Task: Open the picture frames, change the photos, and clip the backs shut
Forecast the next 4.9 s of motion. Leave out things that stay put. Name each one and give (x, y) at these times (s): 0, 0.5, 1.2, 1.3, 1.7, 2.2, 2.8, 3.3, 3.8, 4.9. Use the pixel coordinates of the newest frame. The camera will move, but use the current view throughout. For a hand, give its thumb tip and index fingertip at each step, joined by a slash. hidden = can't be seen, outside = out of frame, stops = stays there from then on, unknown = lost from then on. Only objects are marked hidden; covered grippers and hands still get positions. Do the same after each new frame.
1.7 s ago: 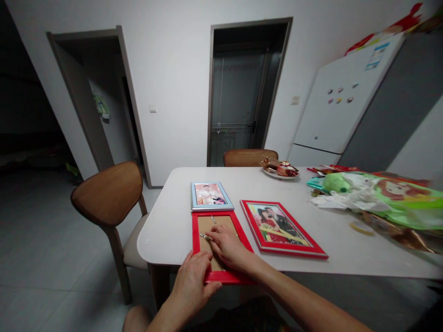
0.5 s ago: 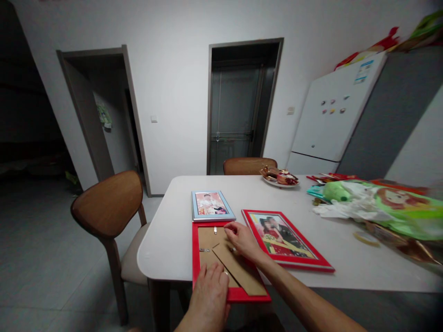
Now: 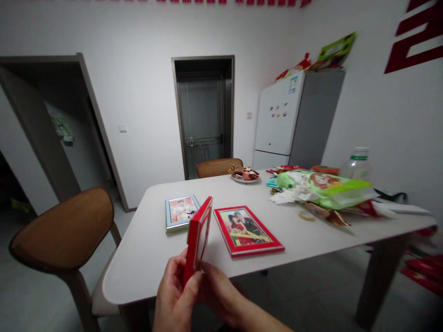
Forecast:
red picture frame: (199, 239) (242, 221) (241, 218) (238, 215) stops
light blue picture frame: (183, 210) (183, 210) (183, 210) (183, 210) (185, 208) (185, 217) (195, 239) (198, 267) (196, 267) (191, 265)
brown backing board with stand: hidden hidden hidden hidden hidden hidden (164, 235) (185, 263) (180, 265) (169, 264)
left hand: (199, 272)/(195, 265) (231, 245)/(229, 236) (234, 243)/(229, 226) (233, 237)/(227, 222) (206, 231)/(199, 221) (177, 233)/(179, 231) (197, 271)/(196, 247) (204, 319)/(201, 281) (191, 323)/(189, 300) (189, 318)/(188, 288)

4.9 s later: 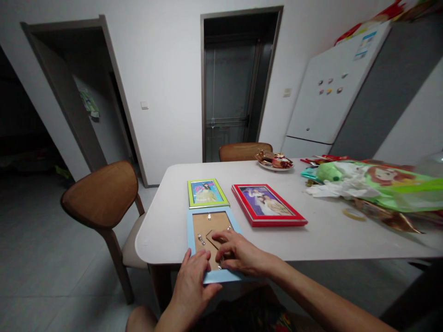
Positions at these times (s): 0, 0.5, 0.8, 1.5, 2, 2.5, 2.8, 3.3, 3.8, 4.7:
light blue picture frame: (215, 242) (218, 243) (218, 243) (218, 242) (220, 240) (225, 240) (225, 235) (221, 237) stops
brown backing board with stand: (214, 240) (216, 241) (216, 241) (215, 235) (176, 235) (168, 238) stops
pink photo with cream paper backing: hidden hidden hidden hidden (219, 239) (224, 238) (220, 231) (191, 227) (186, 240) (181, 223)
left hand: (216, 287)/(216, 262) (216, 285)/(215, 258) (214, 285)/(214, 258) (214, 279)/(211, 255) (167, 237)/(163, 227) (157, 239)/(154, 228) (207, 247)/(201, 224) (184, 235)/(180, 218) (168, 257)/(165, 247) (182, 256)/(187, 231)
right hand: (227, 267)/(219, 264) (213, 220)/(214, 222) (210, 220)/(208, 218) (223, 243)/(215, 230) (230, 230)/(229, 218) (245, 230)/(240, 212) (239, 225)/(239, 204) (239, 230)/(238, 211) (242, 236)/(240, 225) (194, 230)/(192, 208)

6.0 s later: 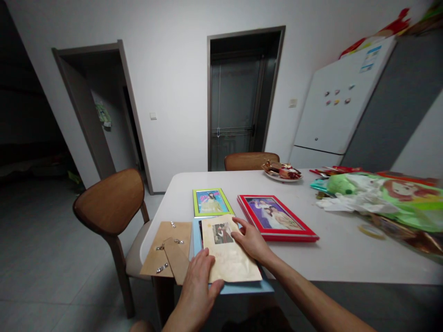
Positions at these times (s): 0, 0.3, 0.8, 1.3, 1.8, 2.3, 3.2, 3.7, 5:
brown backing board with stand: (170, 249) (170, 249) (170, 249) (170, 249) (170, 249) (170, 249) (223, 250) stops
left hand: (217, 282)/(216, 259) (216, 279)/(218, 260) (215, 278)/(219, 265) (216, 277)/(223, 271) (224, 302)/(223, 284) (157, 274)/(159, 254) (216, 274)/(219, 269) (226, 297)/(219, 277) (224, 299)/(218, 276)
right hand: (235, 232)/(233, 218) (231, 232)/(230, 219) (229, 230)/(229, 222) (230, 235)/(229, 230) (222, 244)/(220, 238) (178, 274)/(179, 252) (243, 270)/(231, 256) (237, 276)/(225, 265) (235, 238)/(233, 242)

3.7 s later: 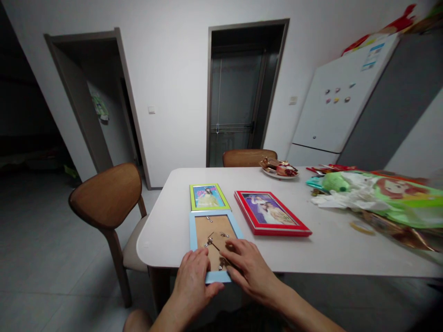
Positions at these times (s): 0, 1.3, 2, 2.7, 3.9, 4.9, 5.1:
light blue picture frame: (218, 243) (219, 243) (219, 245) (219, 248) (222, 249) (220, 248) (222, 224)
brown backing board with stand: (217, 241) (217, 241) (217, 242) (219, 245) (220, 246) (219, 246) (220, 222)
left hand: (219, 287)/(213, 268) (217, 289)/(212, 268) (218, 289)/(213, 258) (218, 293)/(214, 260) (224, 302)/(224, 271) (217, 293)/(221, 260) (221, 262)/(221, 249)
right hand: (230, 267)/(219, 257) (230, 232)/(228, 236) (211, 243)/(207, 244) (208, 251)/(205, 256) (215, 215)/(216, 219) (231, 207)/(229, 210) (242, 220)/(236, 222)

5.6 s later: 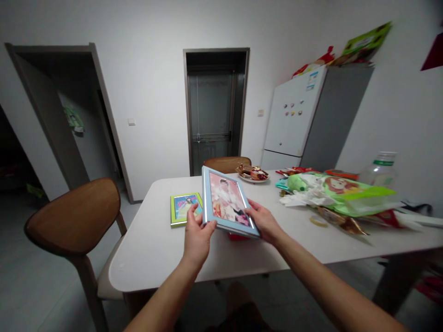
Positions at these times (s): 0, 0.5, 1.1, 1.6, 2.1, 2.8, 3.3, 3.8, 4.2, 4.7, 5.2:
light blue picture frame: (228, 201) (242, 213) stops
pink photo with cream paper backing: (228, 200) (242, 212) stops
lime green picture frame: (186, 208) (186, 208) (184, 229) (182, 243) (182, 220) (185, 249) (188, 249) stops
brown backing board with stand: hidden hidden hidden hidden (175, 225) (182, 248) (184, 247) stops
blue photo of woman in gown: (186, 207) (186, 207) (184, 229) (182, 240) hidden hidden hidden hidden hidden hidden hidden
left hand: (217, 222)/(205, 207) (230, 230)/(224, 219) (193, 264)/(188, 244) (201, 276)/(202, 256) (182, 249)/(178, 234) (170, 285)/(162, 261) (178, 290)/(181, 271) (178, 290)/(180, 274) (178, 291)/(179, 266) (178, 292)/(180, 272) (178, 291)/(180, 266)
right hand: (240, 207)/(239, 202) (257, 210)/(254, 206) (208, 246)/(203, 234) (208, 249)/(206, 236) (204, 238)/(202, 226) (194, 263)/(189, 252) (189, 271)/(183, 272) (172, 252)/(170, 252) (178, 239)/(179, 239) (183, 233)/(181, 226) (203, 237)/(200, 241)

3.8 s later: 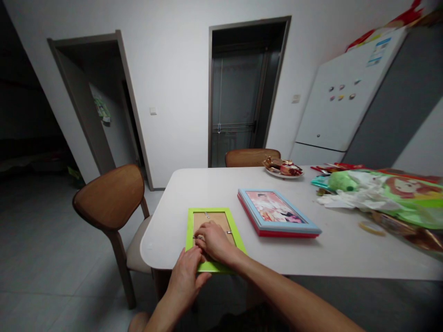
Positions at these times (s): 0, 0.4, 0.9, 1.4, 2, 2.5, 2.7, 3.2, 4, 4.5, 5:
lime green picture frame: (214, 237) (213, 238) (213, 238) (215, 240) (216, 237) (219, 237) (216, 237) (222, 237) (224, 238) stops
brown backing board with stand: (213, 235) (212, 237) (212, 238) (214, 238) (215, 233) (180, 233) (168, 239) (169, 241) (159, 242) stops
blue photo of woman in gown: hidden hidden hidden hidden hidden (216, 236) (216, 236) (221, 236) (187, 231) (190, 239) (191, 237)
left hand: (206, 274)/(208, 260) (206, 276)/(207, 252) (206, 276)/(207, 258) (206, 275)/(207, 253) (208, 264)/(207, 245) (168, 238)/(166, 229) (155, 241)/(154, 233) (167, 247)/(167, 235) (175, 241)/(172, 224) (171, 255)/(170, 244) (187, 264)/(194, 241)
right hand: (198, 238)/(196, 238) (203, 226)/(204, 227) (208, 221)/(205, 215) (229, 228)/(225, 231) (224, 242)/(218, 230) (227, 234)/(225, 225) (238, 239)/(237, 229) (242, 234)/(240, 218) (245, 235)/(243, 219) (245, 240)/(243, 229) (207, 237)/(203, 219)

